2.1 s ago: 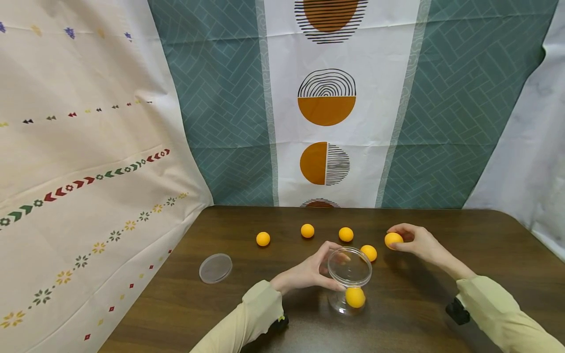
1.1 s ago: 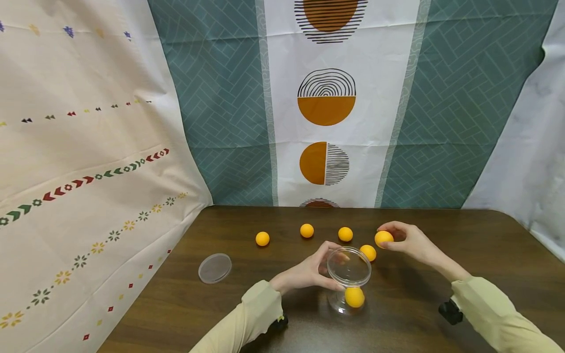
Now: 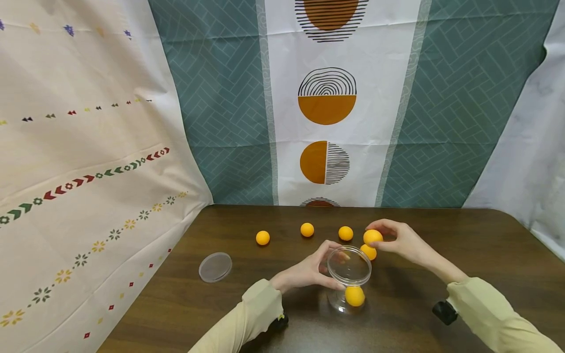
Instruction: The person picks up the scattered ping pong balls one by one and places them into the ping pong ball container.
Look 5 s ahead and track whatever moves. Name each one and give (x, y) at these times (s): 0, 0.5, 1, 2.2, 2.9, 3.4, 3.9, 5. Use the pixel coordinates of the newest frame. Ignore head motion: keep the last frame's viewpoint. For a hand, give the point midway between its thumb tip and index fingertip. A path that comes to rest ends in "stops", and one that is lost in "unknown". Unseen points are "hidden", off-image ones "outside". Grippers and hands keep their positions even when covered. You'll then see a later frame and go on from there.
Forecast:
orange ping pong ball: (373, 238) (369, 239) (365, 239) (361, 239) (357, 242) (355, 245) (353, 247) (349, 250)
right hand: (367, 238) (364, 238) (360, 238) (355, 237) (352, 240) (349, 243) (348, 245) (345, 248)

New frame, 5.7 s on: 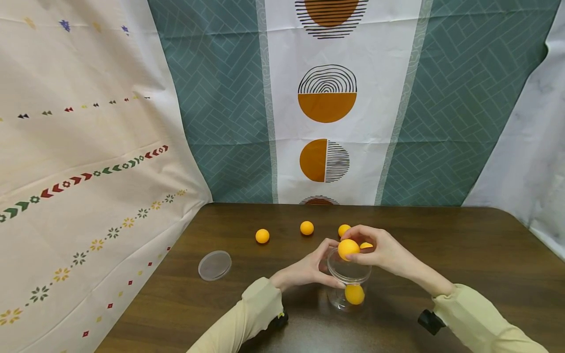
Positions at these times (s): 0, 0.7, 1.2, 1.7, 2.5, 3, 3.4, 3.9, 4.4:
orange ping pong ball: (348, 250) (347, 252) (345, 253) (338, 282) stops
right hand: (344, 249) (342, 252) (340, 252) (341, 251) (344, 249) (348, 243) (351, 238) (357, 231) (362, 230)

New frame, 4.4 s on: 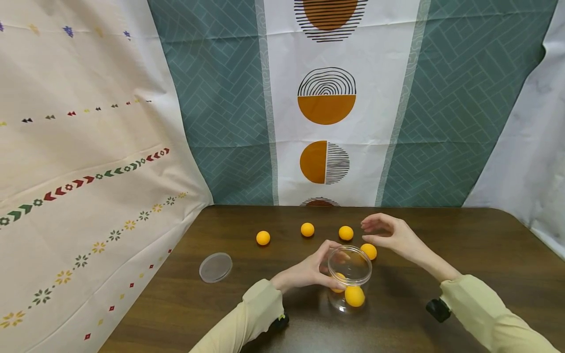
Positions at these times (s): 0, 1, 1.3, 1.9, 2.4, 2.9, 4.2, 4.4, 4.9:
right hand: (362, 231) (364, 236) (365, 238) (367, 242) (367, 243) (365, 245) (364, 247) stops

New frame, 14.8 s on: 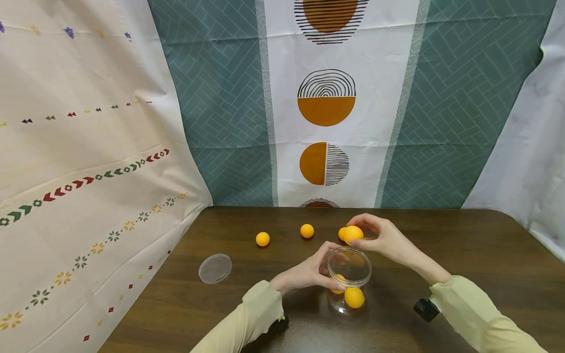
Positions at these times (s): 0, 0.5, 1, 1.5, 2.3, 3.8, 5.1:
orange ping pong ball: (354, 235) (352, 238) (350, 242) (349, 245) (348, 251) (355, 277) (355, 277)
right hand: (348, 235) (346, 238) (346, 241) (344, 244) (342, 250) (343, 252) (350, 235)

